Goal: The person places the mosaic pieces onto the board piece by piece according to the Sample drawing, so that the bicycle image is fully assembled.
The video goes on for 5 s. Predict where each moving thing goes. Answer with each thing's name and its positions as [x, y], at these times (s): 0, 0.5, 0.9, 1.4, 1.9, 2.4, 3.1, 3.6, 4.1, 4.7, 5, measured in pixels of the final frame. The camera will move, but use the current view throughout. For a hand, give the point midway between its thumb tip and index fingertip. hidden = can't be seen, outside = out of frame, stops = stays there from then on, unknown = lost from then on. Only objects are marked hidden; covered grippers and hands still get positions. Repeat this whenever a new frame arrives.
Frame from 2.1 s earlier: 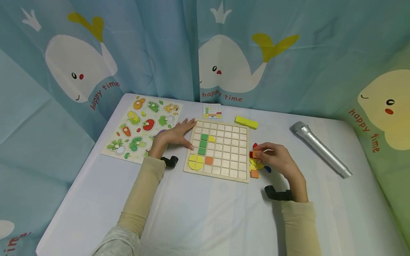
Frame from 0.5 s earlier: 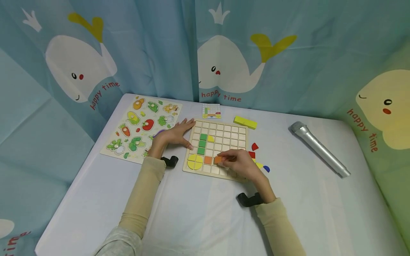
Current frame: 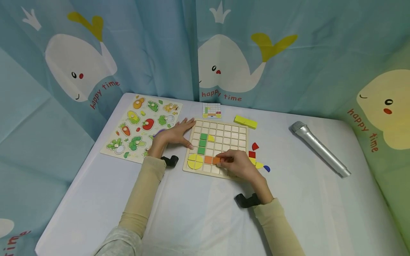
orange square tile: [254, 173] [254, 173] [254, 173] [254, 173] [254, 173] [254, 173] [254, 173] [252, 171] [243, 167] [232, 164] [227, 163]
right hand: [224, 162] [226, 162] [236, 157] [253, 156] [264, 154] [265, 165] [263, 174] [261, 173] [252, 168] [241, 165] [236, 165]

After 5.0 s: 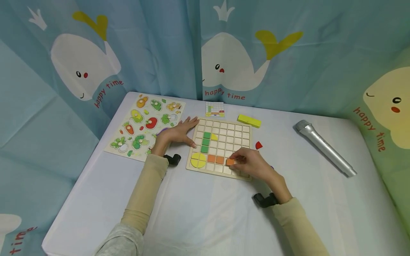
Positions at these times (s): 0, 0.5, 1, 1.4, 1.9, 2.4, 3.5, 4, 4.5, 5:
right hand: [239, 164] [237, 162] [240, 161] [250, 161] [259, 162] [266, 160] [265, 161] [269, 152] [266, 145] [265, 146]

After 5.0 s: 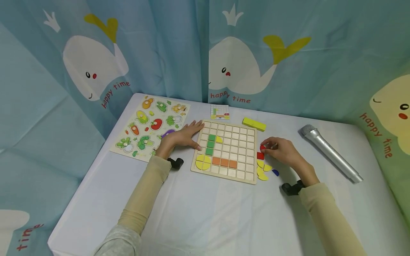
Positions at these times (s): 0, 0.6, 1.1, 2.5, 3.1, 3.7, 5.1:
red quarter-circle tile: [263, 148] [264, 149] [264, 148] [243, 157] stops
right hand: [270, 149] [271, 150] [270, 151] [253, 156] [251, 157] [261, 153] [269, 156]

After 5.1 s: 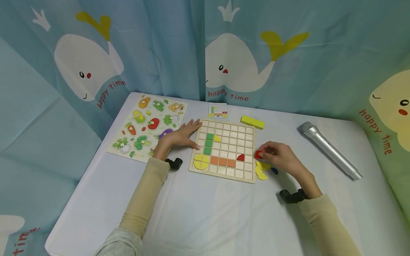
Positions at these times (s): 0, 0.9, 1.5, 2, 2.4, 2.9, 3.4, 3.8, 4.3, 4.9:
red square tile: [259, 154] [250, 158] stops
yellow quarter-circle tile: [259, 164] [259, 164] [259, 164] [259, 164] [259, 164] [259, 164] [261, 165] [262, 163] [261, 159] [250, 159]
right hand: [268, 154] [260, 156] [259, 157] [259, 155] [265, 158] [268, 164] [268, 166] [268, 165] [269, 157] [259, 158]

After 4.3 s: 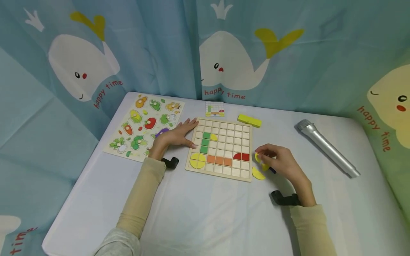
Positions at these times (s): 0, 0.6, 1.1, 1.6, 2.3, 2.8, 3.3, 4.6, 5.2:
yellow quarter-circle tile: [258, 158] [247, 158] [238, 165] stops
yellow quarter-circle tile: [265, 167] [265, 167] [265, 167] [265, 167] [265, 167] [265, 167] [265, 166] [245, 164] [245, 165]
right hand: [266, 156] [256, 156] [248, 163] [247, 164] [257, 162] [270, 163] [271, 168] [254, 165] [255, 164]

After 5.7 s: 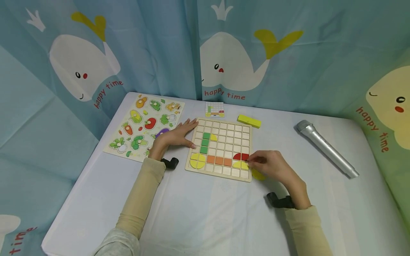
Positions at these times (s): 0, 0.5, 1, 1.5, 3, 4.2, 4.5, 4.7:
yellow quarter-circle tile: [254, 172] [254, 172] [254, 171] [253, 168] [236, 170] stops
right hand: [257, 164] [262, 171] [261, 172] [260, 168] [243, 171] [267, 174] [270, 176] [270, 178]

